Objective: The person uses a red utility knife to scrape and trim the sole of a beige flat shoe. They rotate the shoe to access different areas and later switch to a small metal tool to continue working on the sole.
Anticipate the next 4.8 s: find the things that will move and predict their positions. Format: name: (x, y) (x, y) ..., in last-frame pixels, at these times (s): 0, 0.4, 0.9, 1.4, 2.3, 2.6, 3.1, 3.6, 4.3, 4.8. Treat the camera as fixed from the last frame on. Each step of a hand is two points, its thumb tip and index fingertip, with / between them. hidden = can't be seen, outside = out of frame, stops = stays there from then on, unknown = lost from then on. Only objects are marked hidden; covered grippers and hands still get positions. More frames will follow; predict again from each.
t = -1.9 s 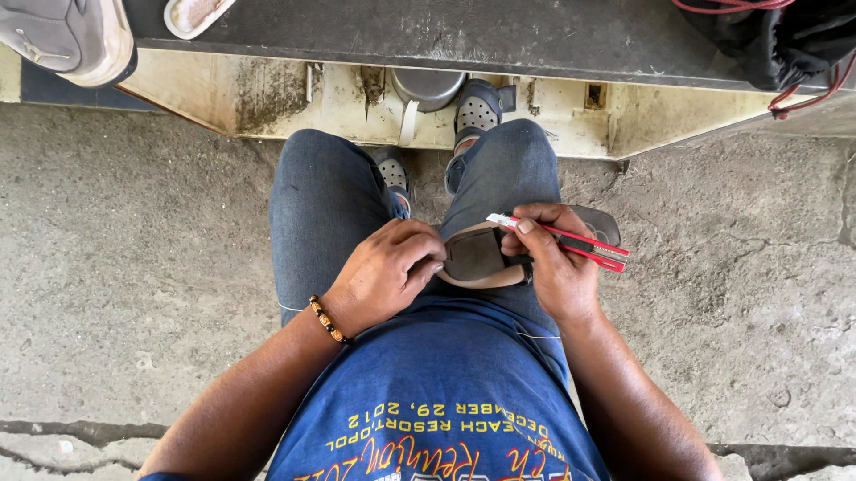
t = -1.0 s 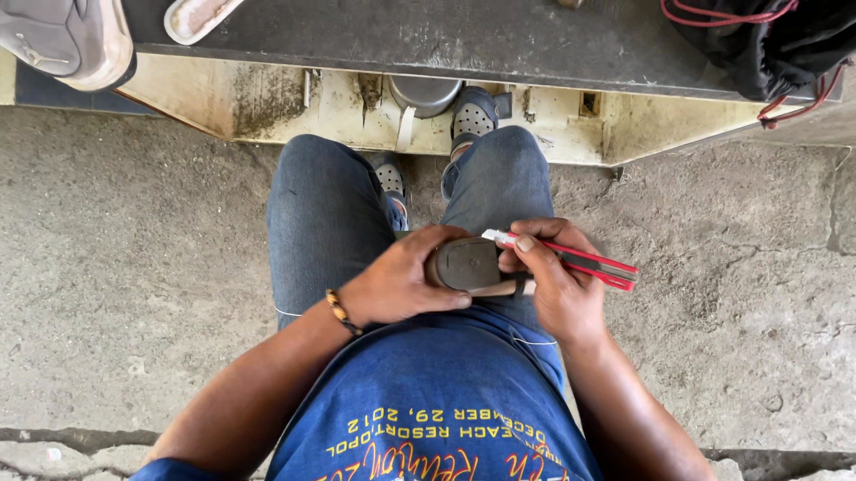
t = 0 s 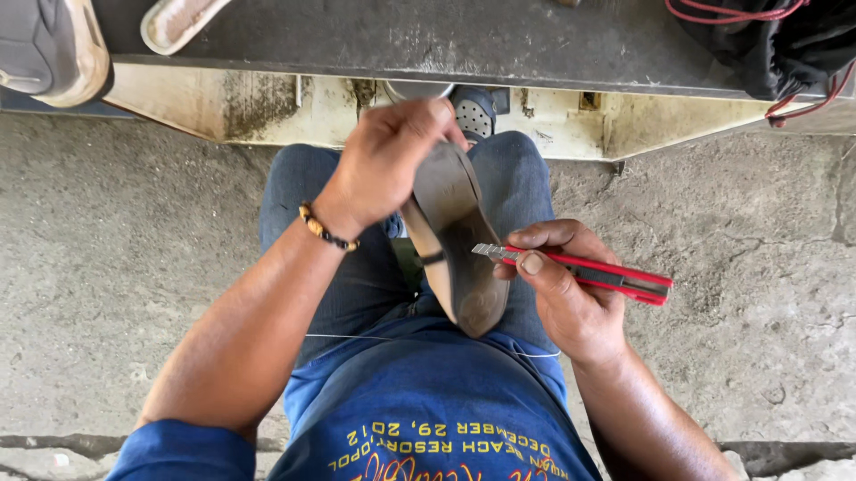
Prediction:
beige flat shoe: (456, 238) (425, 263) (411, 271) (405, 285) (475, 251) (460, 254) (433, 235) (480, 218) (411, 248) (419, 258)
red utility knife: (575, 270) (505, 240) (483, 255) (505, 261) (615, 259) (558, 249) (622, 261) (632, 253) (582, 231) (564, 251)
left hand: (465, 101)/(481, 135) (385, 157)/(415, 179) (376, 166)/(412, 191) (371, 253)/(377, 230) (449, 234)/(452, 196) (432, 230)/(407, 201) (429, 224)/(475, 102) (489, 284)/(476, 182) (415, 285)/(439, 223) (416, 292)/(437, 230)
right hand: (526, 269)/(522, 248) (442, 232)/(444, 212) (423, 237)/(424, 224) (441, 256)/(440, 240) (565, 246)/(565, 229) (522, 239)/(518, 229) (580, 251)/(578, 235) (596, 243)/(589, 223) (520, 230)/(519, 210) (513, 246)/(512, 231)

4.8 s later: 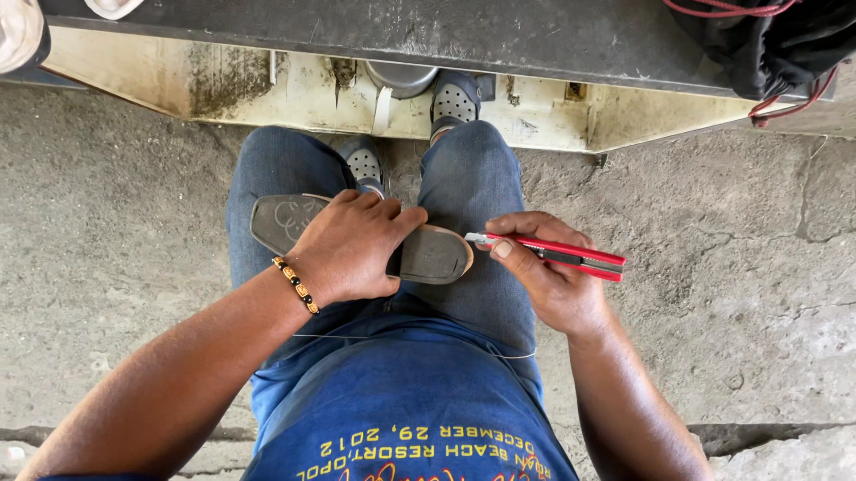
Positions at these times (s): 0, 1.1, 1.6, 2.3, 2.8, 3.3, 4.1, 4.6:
beige flat shoe: (399, 254) (402, 257) (406, 267) (418, 252) (421, 266) (422, 266) (424, 260) (455, 226)
red utility knife: (548, 253) (530, 266) (530, 296) (542, 254) (540, 289) (537, 298) (547, 293) (672, 297)
left hand: (394, 289)/(418, 226) (399, 292)/(417, 235) (401, 300)/(415, 252) (424, 286)/(415, 240) (425, 296)/(422, 249) (423, 297)/(425, 245) (438, 305)/(427, 242) (467, 226)/(452, 178)
right hand: (496, 246)/(495, 230) (479, 263)/(477, 251) (487, 288)/(485, 274) (499, 249)/(497, 238) (506, 275)/(504, 265) (504, 280)/(504, 271) (508, 275)/(506, 265) (606, 271)/(603, 244)

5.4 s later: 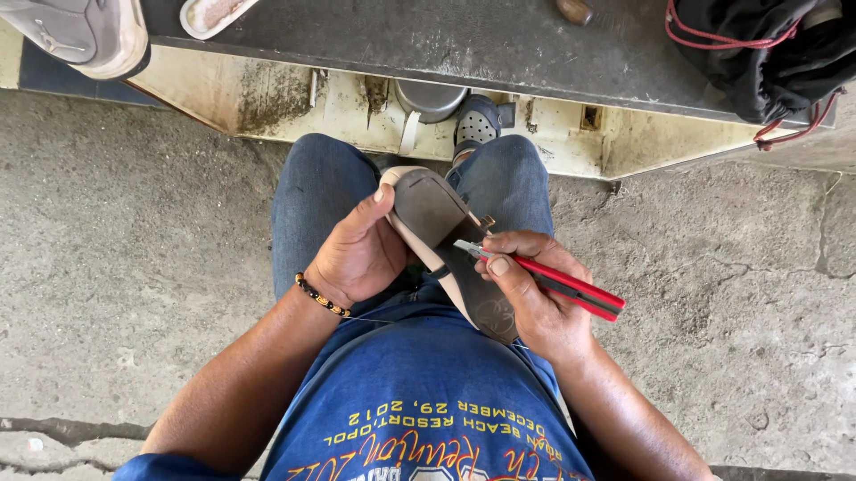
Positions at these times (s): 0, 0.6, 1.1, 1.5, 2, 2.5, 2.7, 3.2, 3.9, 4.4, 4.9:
red utility knife: (543, 277) (548, 278) (538, 274) (534, 274) (538, 269) (537, 271) (536, 272) (537, 273) (534, 271) (531, 268) (527, 269)
left hand: (388, 187)/(432, 190) (411, 226)/(445, 231) (414, 219)/(447, 219) (411, 220)/(445, 222) (404, 212)/(437, 219) stops
right hand: (492, 268)/(491, 249) (493, 265)/(491, 247) (485, 258)/(485, 242) (482, 260)/(481, 244) (486, 254)/(488, 238) (485, 258)/(487, 242) (486, 257)/(488, 242) (486, 257)/(487, 242) (481, 258)/(481, 242) stops

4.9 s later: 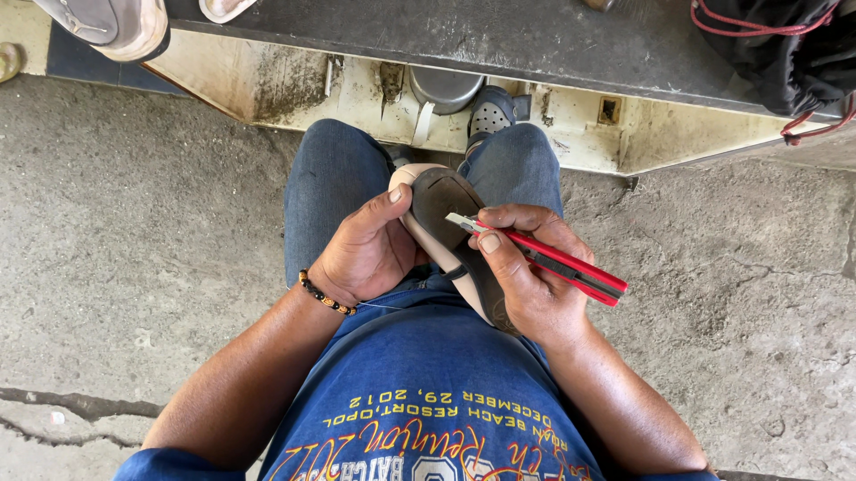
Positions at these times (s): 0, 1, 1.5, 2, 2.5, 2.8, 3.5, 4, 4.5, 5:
red utility knife: (542, 255) (534, 255) (536, 253) (545, 249) (549, 252) (552, 249) (549, 275) (537, 265) (534, 270) (533, 278)
left hand: (414, 190)/(452, 201) (408, 187)/(450, 196) (411, 186)/(451, 198) (415, 196)/(449, 210) (420, 203)/(449, 221) (420, 203)/(450, 223) (426, 238)/(450, 239) (410, 231)/(441, 217) stops

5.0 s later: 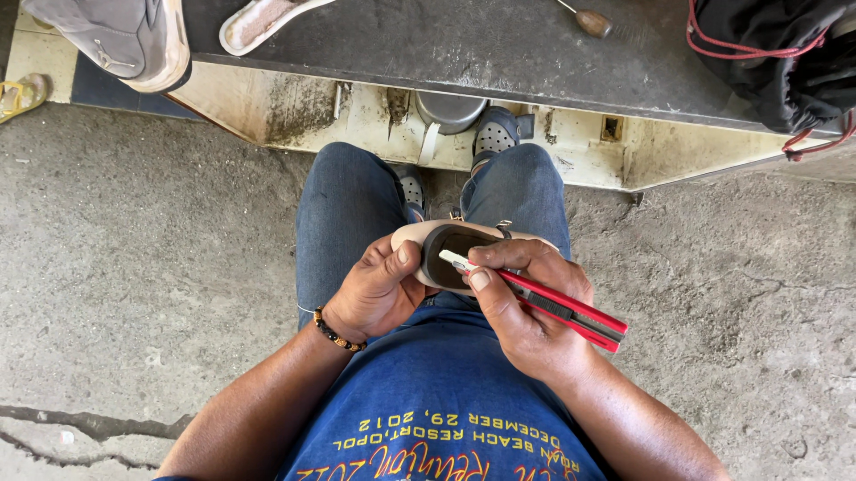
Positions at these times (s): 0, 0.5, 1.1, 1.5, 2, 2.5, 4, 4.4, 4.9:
beige flat shoe: (460, 257) (461, 254) (444, 249) stops
red utility knife: (538, 298) (534, 304) (529, 238) (524, 239) (544, 229) (527, 227) (552, 246) (531, 236) (531, 239)
left hand: (416, 253)/(444, 242) (414, 246)/(445, 239) (424, 168)/(441, 192) (427, 169)/(452, 190) (425, 167)/(454, 188) (428, 164)/(460, 184) stops
right hand: (489, 275)/(487, 259) (476, 286)/(477, 275) (464, 223)/(463, 211) (467, 227)/(469, 218) (488, 221)/(486, 209) (469, 220)/(472, 207) (484, 241)/(481, 230) (470, 231)/(472, 220) (469, 233)/(472, 226)

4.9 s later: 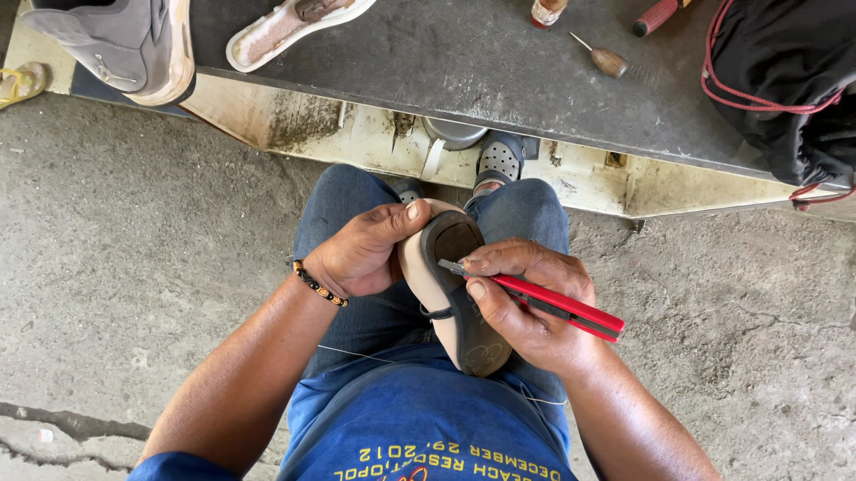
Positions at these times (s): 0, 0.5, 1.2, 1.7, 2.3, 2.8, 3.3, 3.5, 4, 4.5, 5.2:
red utility knife: (538, 297) (532, 295) (522, 298) (518, 296) (520, 300) (526, 305) (526, 308) (527, 306) (527, 305) (535, 305) (534, 299)
left hand: (434, 209)/(470, 225) (431, 208)/(466, 224) (422, 207)/(456, 228) (419, 204)/(449, 229) (419, 207)/(443, 234) (423, 205)/(452, 229) (418, 205)/(446, 227) (423, 202)/(449, 228) (420, 202)/(447, 228) (418, 204)/(447, 228) (426, 206)/(456, 229)

